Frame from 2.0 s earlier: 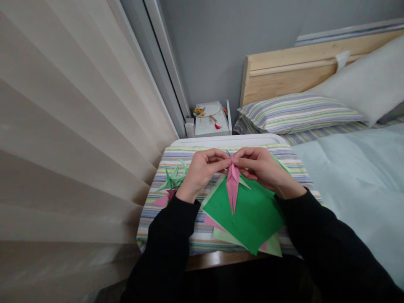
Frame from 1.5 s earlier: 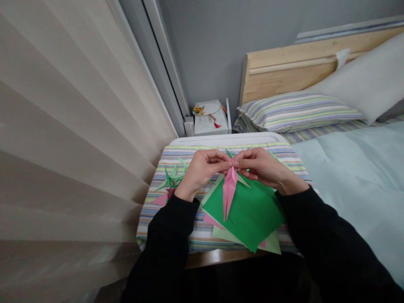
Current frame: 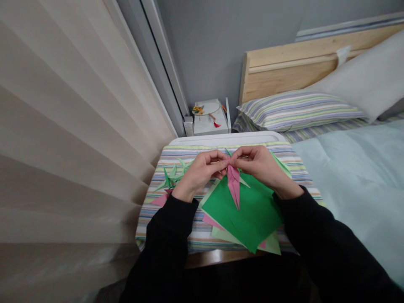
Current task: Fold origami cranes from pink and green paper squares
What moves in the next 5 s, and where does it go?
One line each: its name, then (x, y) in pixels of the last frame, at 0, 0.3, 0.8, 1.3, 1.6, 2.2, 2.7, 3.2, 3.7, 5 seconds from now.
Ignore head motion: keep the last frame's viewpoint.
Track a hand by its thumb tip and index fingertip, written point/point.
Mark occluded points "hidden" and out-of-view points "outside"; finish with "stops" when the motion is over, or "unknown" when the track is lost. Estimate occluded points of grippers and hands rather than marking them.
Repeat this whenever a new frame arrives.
pink origami crane: (234, 180) (234, 183) (233, 183) (232, 187) (231, 184) (230, 174) (232, 170) (228, 173) (227, 173) (224, 168)
left hand: (234, 163)/(228, 164) (235, 163)/(230, 168) (237, 167)/(230, 164) (234, 172)/(216, 167) (231, 170)/(219, 165) (230, 161)/(223, 157) (230, 156)/(225, 155) (231, 157)/(228, 158) (232, 155)/(229, 158) (223, 146)/(218, 150)
right hand: (231, 163)/(231, 166) (231, 163)/(232, 165) (230, 161)/(231, 164) (230, 168)/(231, 170) (231, 158)/(234, 169) (229, 155)/(232, 163) (228, 159)/(230, 163) (227, 161)/(229, 165) (228, 160)/(229, 164) (223, 163)/(227, 162)

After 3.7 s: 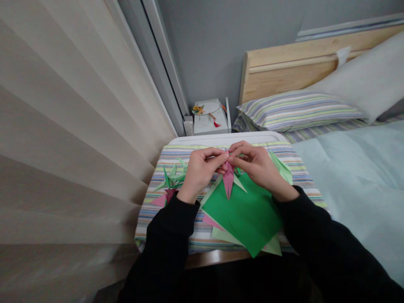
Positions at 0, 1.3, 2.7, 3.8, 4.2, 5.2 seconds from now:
pink origami crane: (228, 173) (225, 168) (225, 163) (236, 142) (230, 143) (230, 155)
left hand: (232, 155)/(229, 157) (223, 146)/(219, 150) (223, 149)/(219, 142) (236, 158)/(231, 156) (235, 158)/(229, 165) (228, 147)/(229, 151)
right hand: (228, 159)/(230, 164) (224, 163)/(228, 162) (230, 160)/(230, 165) (231, 148)/(237, 155) (227, 151)/(234, 157) (236, 151)/(230, 153)

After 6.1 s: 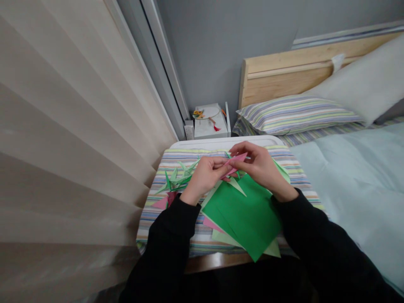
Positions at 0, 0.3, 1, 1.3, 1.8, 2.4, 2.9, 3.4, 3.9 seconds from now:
pink origami crane: (234, 163) (231, 169) (232, 172) (232, 170) (230, 173) (226, 170) (229, 168) stops
left hand: (239, 165)/(238, 167) (237, 168)/(240, 166) (239, 168)/(239, 173) (236, 167)/(238, 173) (235, 169)/(238, 172) (233, 161)/(235, 165) stops
right hand: (231, 162)/(231, 153) (233, 164)/(232, 163) (232, 166)/(233, 167) (233, 162)/(233, 165) (234, 167)/(232, 169) (235, 164)/(236, 162) (235, 160)/(237, 158) (236, 155)/(237, 151) (232, 156)/(236, 162)

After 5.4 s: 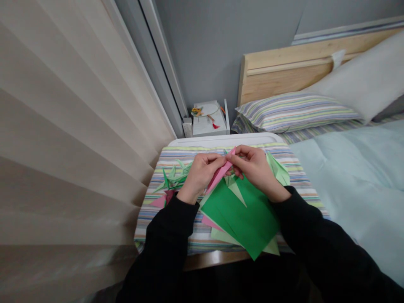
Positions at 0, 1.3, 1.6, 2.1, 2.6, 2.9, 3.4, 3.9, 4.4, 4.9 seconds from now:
pink origami crane: (222, 171) (225, 169) (226, 166) (231, 161) (230, 163) (231, 162) (228, 158) (224, 148) (222, 147) (221, 148)
left hand: (231, 157)/(231, 167) (234, 158)/(234, 166) (233, 157)/(233, 165) (234, 158)/(235, 166) (235, 159)/(238, 166) (234, 163)/(241, 162) (220, 148)/(224, 149) (226, 155)/(226, 150) (226, 152)/(225, 152) (226, 153)/(223, 154)
right hand: (226, 154)/(232, 162) (230, 151)/(232, 158) (228, 150)/(233, 158) (237, 145)/(235, 158) (234, 145)/(237, 158) (238, 141)/(240, 159) (234, 147)/(240, 149) (232, 151)/(237, 150) (228, 156)/(232, 158) (228, 154)/(232, 157)

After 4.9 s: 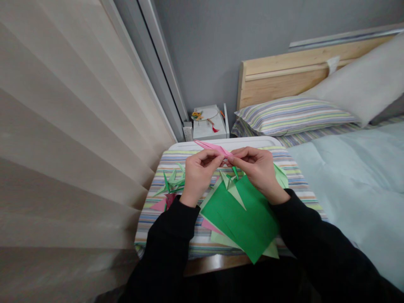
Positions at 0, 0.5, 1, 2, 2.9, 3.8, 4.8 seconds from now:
pink origami crane: (220, 151) (220, 153) (221, 152) (230, 160) (225, 167) stops
left hand: (226, 157)/(223, 157) (226, 158)/(221, 161) (212, 148)/(195, 130) (237, 164)/(233, 166) (237, 174)/(229, 168) (235, 169)/(226, 174) (236, 169)/(223, 169)
right hand: (227, 158)/(232, 160) (225, 159)/(234, 165) (232, 156)/(239, 156) (229, 159)/(233, 160) (233, 162)/(235, 164) (231, 167)/(235, 167) (232, 162)/(235, 160)

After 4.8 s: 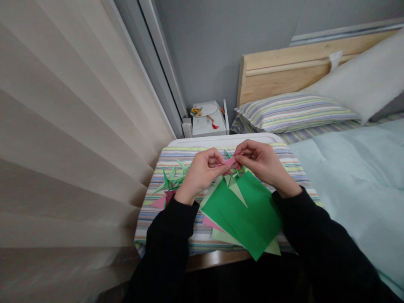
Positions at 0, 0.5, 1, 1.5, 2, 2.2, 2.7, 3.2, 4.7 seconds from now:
pink origami crane: (229, 163) (227, 157) (227, 160) (228, 162) (226, 166) (226, 165) (228, 163) (228, 162) (224, 156)
left hand: (237, 166)/(224, 165) (235, 160)/(224, 157) (238, 165)/(231, 153) (237, 160)/(233, 160) (234, 159)/(234, 170) (235, 159)/(233, 170) (236, 157)/(234, 168) (234, 157)/(232, 165) (227, 151)/(228, 149)
right hand: (233, 158)/(236, 157) (230, 154)/(236, 155) (231, 153)/(235, 154) (230, 154)/(236, 157) (230, 157)/(231, 160) (231, 156)/(231, 160) (229, 155)/(231, 160) (228, 153)/(231, 158) (223, 158)/(223, 165)

